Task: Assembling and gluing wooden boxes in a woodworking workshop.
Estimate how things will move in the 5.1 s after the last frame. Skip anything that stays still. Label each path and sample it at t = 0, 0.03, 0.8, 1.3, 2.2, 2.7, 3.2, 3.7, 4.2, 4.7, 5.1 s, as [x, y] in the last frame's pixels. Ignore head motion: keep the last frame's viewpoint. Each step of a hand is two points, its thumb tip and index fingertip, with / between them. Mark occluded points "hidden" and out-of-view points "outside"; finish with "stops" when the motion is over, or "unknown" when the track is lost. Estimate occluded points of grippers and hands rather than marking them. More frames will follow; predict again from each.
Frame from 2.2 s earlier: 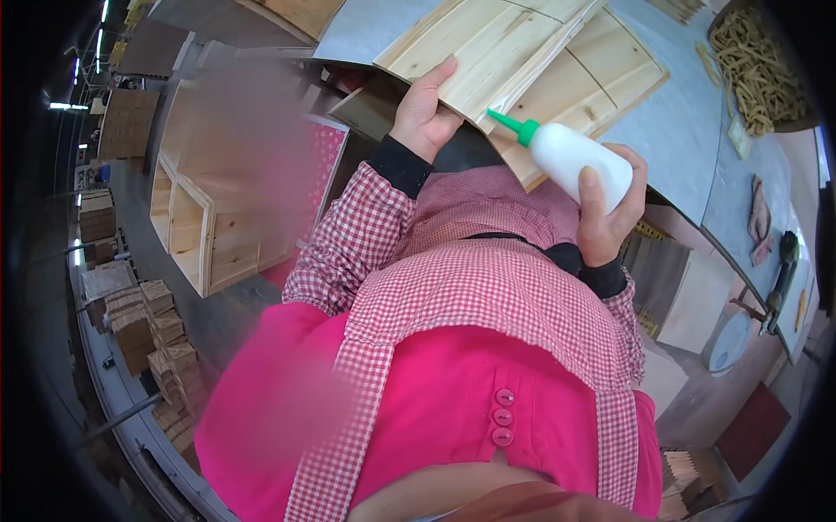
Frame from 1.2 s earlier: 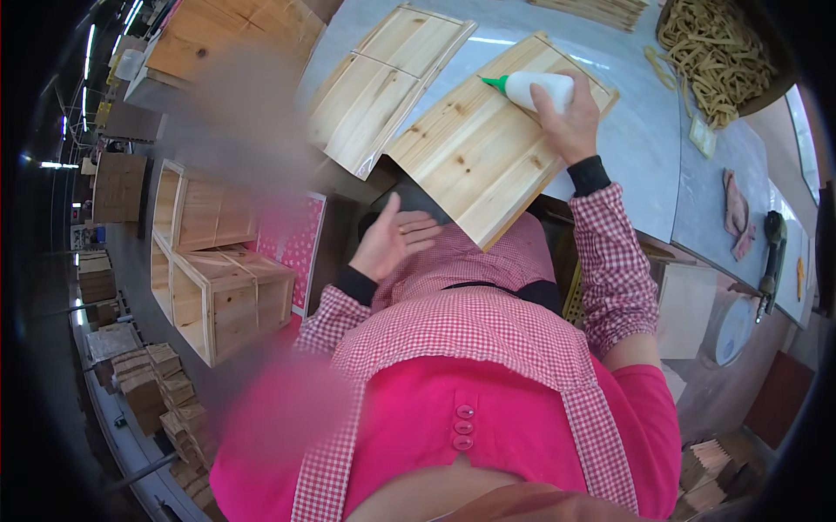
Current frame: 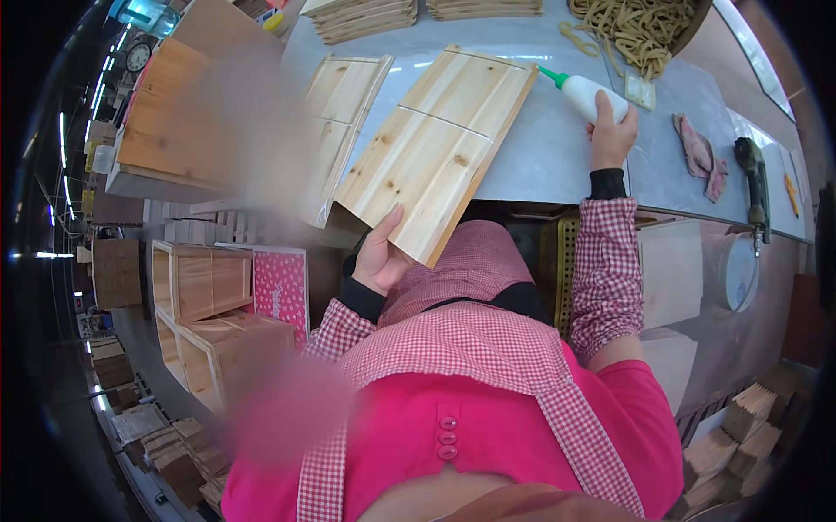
white glue bottle with green nozzle: [590, 98] [590, 97] [529, 227] [555, 219] [663, 135] stops
grooved pine panel with small knots: [438, 150] [437, 151] [424, 161] [432, 144] [332, 99] [317, 117] [304, 133] [309, 90] outside outside outside
right hand: [601, 94]/[609, 102] [601, 94]/[608, 101] [540, 219]/[554, 200] [564, 225]/[577, 206] [695, 132]/[701, 131] outside [487, 22]/outside [504, 85]/[505, 64] [555, 159]/[554, 134] [540, 167]/[537, 144] [526, 173]/[525, 151]

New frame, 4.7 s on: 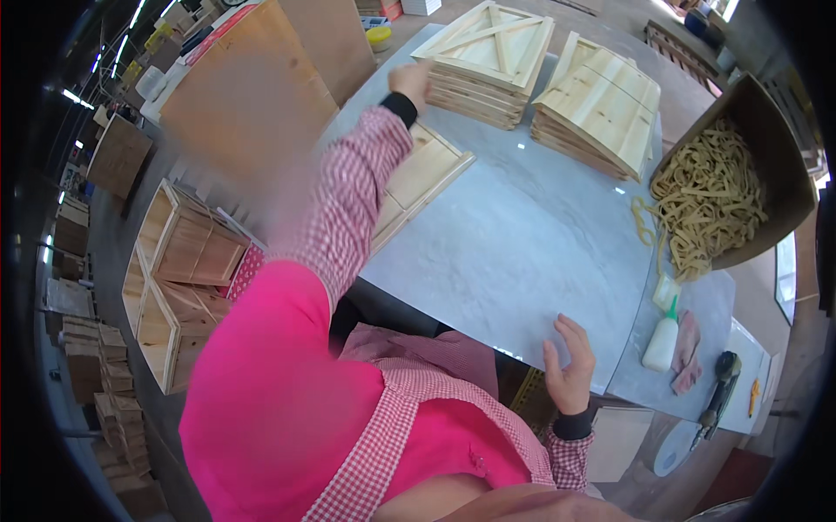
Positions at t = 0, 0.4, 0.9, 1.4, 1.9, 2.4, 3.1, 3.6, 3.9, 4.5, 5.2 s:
white glue bottle with green nozzle: [662, 342] [662, 342] [662, 342] [662, 342] [662, 342] [662, 342] [665, 339] [661, 307] [596, 233] [627, 281] [537, 293]
cross-braced pine panel with several knots: [489, 42] [492, 42] [463, 72] [426, 118] [509, 343] [487, 323] [485, 320] [485, 321] [482, 319] [486, 322] [470, 326]
cross-braced pine panel with one dark knot: hidden hidden [448, 51] [412, 85] [540, 395] [547, 375] stops
left hand: [444, 60]/[441, 73] [437, 51]/[427, 58] [411, 63]/[411, 63] [349, 154]/[337, 127] [450, 364]/[476, 358] [428, 368]/[449, 366] [439, 352]/[450, 341] stops
right hand: [552, 344]/[561, 323] [538, 342]/[547, 323] [536, 344]/[545, 325] [543, 372]/[552, 355] [622, 333]/[634, 319] [577, 232]/[589, 221] [659, 335]/[685, 335] [665, 309]/[671, 307] [602, 228]/[620, 223] [629, 278]/[657, 263] [541, 291]/[569, 271]

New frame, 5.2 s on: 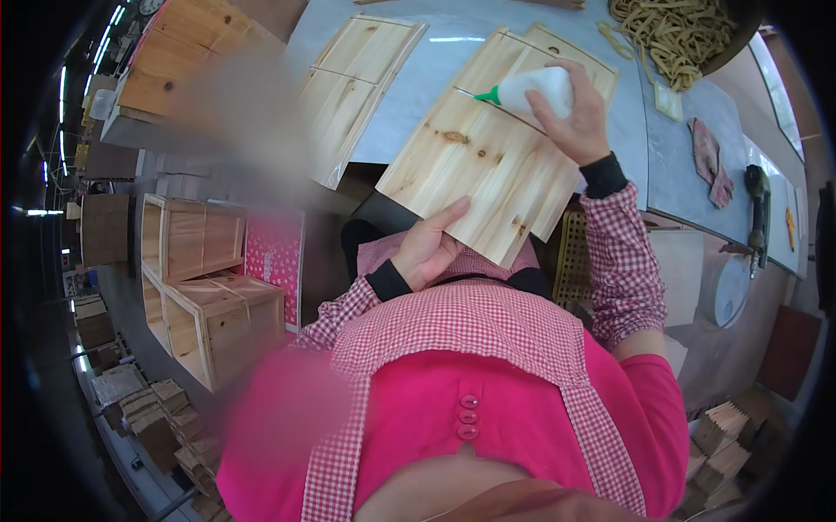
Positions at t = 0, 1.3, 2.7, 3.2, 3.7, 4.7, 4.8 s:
white glue bottle with green nozzle: [532, 94] [653, 110] [632, 187] [655, 152] [598, 43] [568, 86] [559, 81]
cross-braced pine panel with several knots: [477, 146] [519, 139] [435, 56] outside outside stops
left hand: [464, 202]/[473, 194] [448, 193]/[462, 182] [382, 114]/[401, 96] outside [387, 96]/[403, 95] unknown
right hand: [536, 94]/[555, 66] [666, 106]/[668, 110] [656, 204]/[654, 170] [683, 166]/[671, 149] [603, 40]/[621, 42] [574, 83]/[595, 77] [562, 79]/[586, 68]

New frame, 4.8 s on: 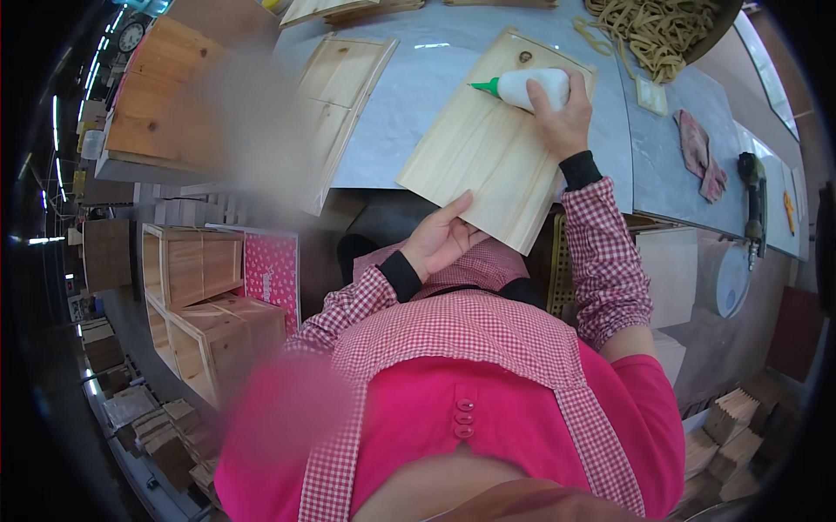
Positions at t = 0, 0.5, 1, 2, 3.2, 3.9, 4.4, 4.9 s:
white glue bottle with green nozzle: [529, 89] [623, 156] [656, 117] [607, 220] [622, 205] [670, 141] [637, 97] [632, 95]
cross-braced pine panel with one dark knot: hidden [502, 141] [512, 129] [499, 129] [502, 116] [479, 119] stops
right hand: [532, 85]/[558, 71] [629, 155]/[647, 142] [676, 121]/[671, 125] [626, 218]/[636, 201] [646, 203]/[652, 194] [665, 145]/[689, 148] [636, 105]/[653, 101] [631, 102]/[648, 98]

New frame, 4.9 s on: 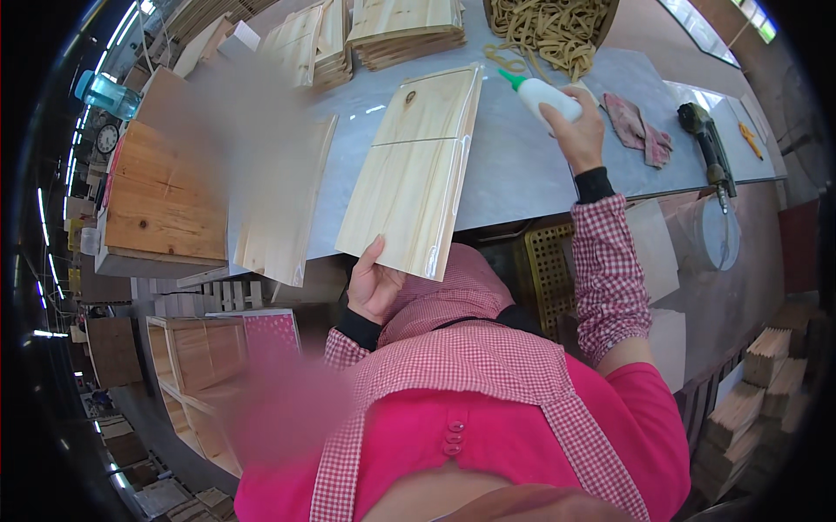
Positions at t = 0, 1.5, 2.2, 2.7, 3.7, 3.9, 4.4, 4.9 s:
white glue bottle with green nozzle: [546, 100] [609, 134] stops
grooved pine panel with small knots: [406, 16] [406, 16] [406, 16] outside [438, 174] [439, 173] [447, 171] [453, 178]
cross-braced pine panel with one dark knot: [413, 170] [417, 172] [377, 174] [270, 173] [303, 188] [320, 177] [353, 157] [353, 164]
thin square plywood sheet: [653, 251] [653, 251] [653, 251] [653, 251] [653, 251] [653, 251] [653, 251] [636, 253]
left hand: [380, 239]/[395, 222] [371, 247]/[391, 229] [335, 261]/[359, 237] [275, 285]/[286, 250] [331, 255]/[317, 236] [345, 243]/[339, 229] [378, 239]/[374, 236] [366, 239]/[355, 220]
right hand: [545, 107]/[561, 97] [529, 110]/[514, 85] [627, 101]/[638, 98] [408, 30]/[399, 10] [464, 246]/[435, 214] [463, 247]/[436, 216] [458, 248]/[432, 215] [607, 254]/[631, 234]

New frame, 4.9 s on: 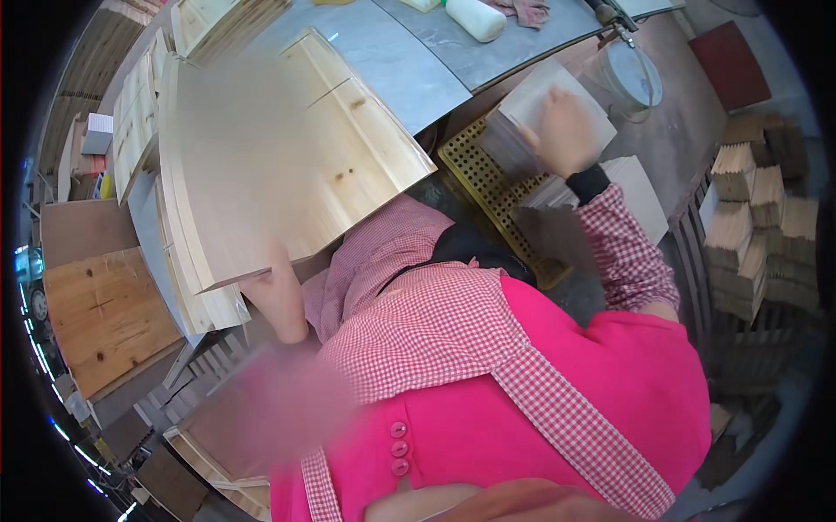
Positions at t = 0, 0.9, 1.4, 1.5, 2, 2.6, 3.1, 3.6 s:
cross-braced pine panel with one dark knot: [222, 176] [216, 194] [216, 193] [215, 192] [217, 189] [219, 190] [226, 180] [225, 173]
thin square plywood sheet: [555, 115] [476, 61] [231, 25] [214, 38] [228, 46] stops
left hand: [272, 240]/[253, 228] [274, 238]/[272, 236] [278, 243]/[266, 234] [276, 243]/[267, 235] [278, 246]/[265, 239] [279, 248]/[268, 241] [289, 246]/[275, 237] [296, 247]/[276, 237]
right hand: [524, 128]/[540, 98] [522, 26]/[499, 14] outside outside [246, 18]/[236, 5] [250, 22]/[243, 3] [242, 35]/[243, 11] [244, 35]/[237, 12]

